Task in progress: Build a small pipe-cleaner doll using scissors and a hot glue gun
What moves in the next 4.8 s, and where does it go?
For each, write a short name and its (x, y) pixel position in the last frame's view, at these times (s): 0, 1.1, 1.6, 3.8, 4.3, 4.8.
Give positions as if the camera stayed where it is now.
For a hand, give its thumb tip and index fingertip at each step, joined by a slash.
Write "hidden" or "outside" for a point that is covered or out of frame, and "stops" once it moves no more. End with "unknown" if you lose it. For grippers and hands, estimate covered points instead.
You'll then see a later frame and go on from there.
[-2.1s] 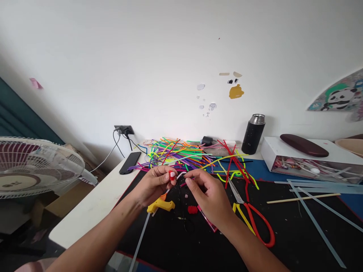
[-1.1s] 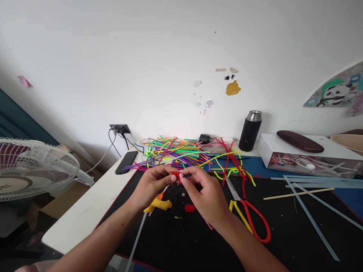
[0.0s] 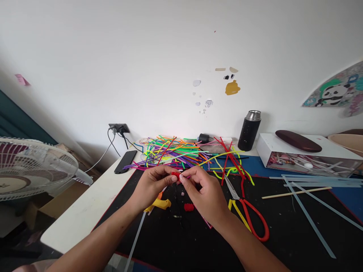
red pipe-cleaner doll piece: (176, 176) (175, 176) (173, 168) (182, 174) stops
red pipe-cleaner doll piece: (189, 207) (189, 207) (189, 207) hidden (177, 170) (177, 171)
left hand: (181, 178)/(179, 177) (178, 177)/(177, 176) (176, 171)/(174, 169) unknown
right hand: (182, 177)/(182, 180) (183, 174)/(181, 178) (189, 168)/(189, 172) (187, 170)/(186, 173) (186, 170)/(187, 174) (184, 172)/(184, 175)

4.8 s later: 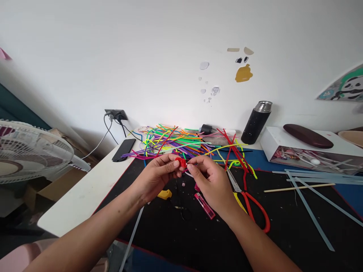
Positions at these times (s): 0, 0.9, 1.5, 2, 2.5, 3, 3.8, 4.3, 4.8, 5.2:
yellow hot glue gun: (162, 194) (162, 194) (162, 194) (162, 194) (162, 194) (162, 194) (131, 185) (159, 149) (199, 144) (221, 150)
red pipe-cleaner doll piece: (181, 162) (183, 164) (188, 186) (186, 192) stops
tiny pink pipe-cleaner coil: (183, 184) (183, 184) hidden hidden hidden (162, 159) (111, 161) (164, 178) (200, 186) (207, 193)
left hand: (181, 163)/(180, 163) (185, 165)/(182, 166) (187, 186)/(186, 188) (184, 186)/(186, 184) (183, 181)/(183, 185) (164, 160)/(162, 161) (103, 159)/(106, 159) (161, 178)/(163, 182) (203, 187)/(201, 188) (212, 197)/(211, 198)
right hand: (189, 164)/(187, 166) (187, 164)/(186, 167) (190, 161)/(189, 167) (189, 165)/(186, 168) (178, 177)/(178, 180) (161, 201)/(165, 189) (162, 190)/(159, 185) (182, 160)/(185, 154) (205, 160)/(202, 151) (209, 161)/(204, 159)

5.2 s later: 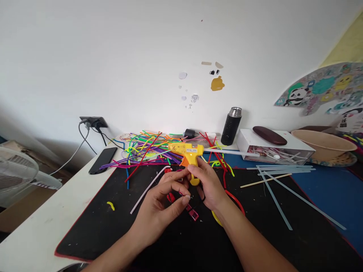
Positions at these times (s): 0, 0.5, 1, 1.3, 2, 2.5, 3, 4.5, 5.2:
yellow hot glue gun: (189, 154) (192, 160) (187, 163) (186, 166) (184, 167) stops
tiny pink pipe-cleaner coil: (187, 196) (162, 160) (160, 157) stops
left hand: (190, 198)/(190, 199) (164, 160)/(163, 161) (158, 158)/(158, 155) stops
right hand: (188, 164)/(184, 163) (186, 163)/(179, 166) (180, 166)/(180, 175) (178, 169)/(179, 181) (175, 172)/(186, 197) (175, 171)/(186, 196) (175, 172)/(186, 195) (175, 172)/(175, 185) (175, 172)/(180, 191)

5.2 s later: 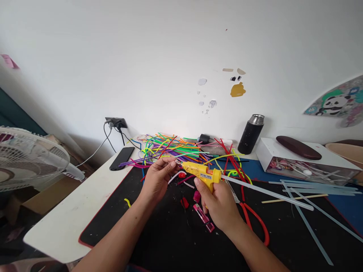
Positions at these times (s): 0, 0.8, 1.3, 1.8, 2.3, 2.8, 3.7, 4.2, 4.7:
yellow hot glue gun: (204, 174) (204, 174) (203, 174) (201, 176) (179, 187) (149, 203) (176, 208) stops
tiny pink pipe-cleaner coil: (178, 162) (178, 162) (176, 162) (167, 154) (140, 149) (150, 163) (189, 173) (191, 170) (192, 170)
left hand: (177, 163)/(175, 160) (178, 163)/(175, 161) (177, 162)/(174, 160) (164, 154)/(161, 153) (141, 148)/(139, 148) (148, 164)/(150, 162) (189, 173)/(188, 172) (192, 170)/(190, 170) (193, 171)/(191, 169)
right hand: (194, 177)/(198, 198) (194, 177)/(196, 196) (194, 178)/(194, 192) (192, 180)/(198, 200) (179, 192)/(180, 194) (161, 207)/(162, 198) (192, 169)/(189, 173) (194, 170)/(190, 171) (194, 169)/(192, 172)

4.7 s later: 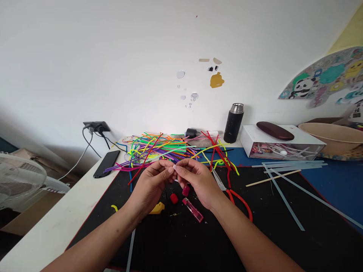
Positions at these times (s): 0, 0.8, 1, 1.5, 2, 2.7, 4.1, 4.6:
red pipe-cleaner doll piece: (174, 198) (174, 198) (174, 198) (174, 198) (176, 195) (167, 170) stops
left hand: (175, 167)/(174, 166) (177, 168)/(175, 168) (179, 175)/(179, 174) (172, 196)/(178, 195) (174, 194)/(176, 193) (166, 169)/(163, 168) stops

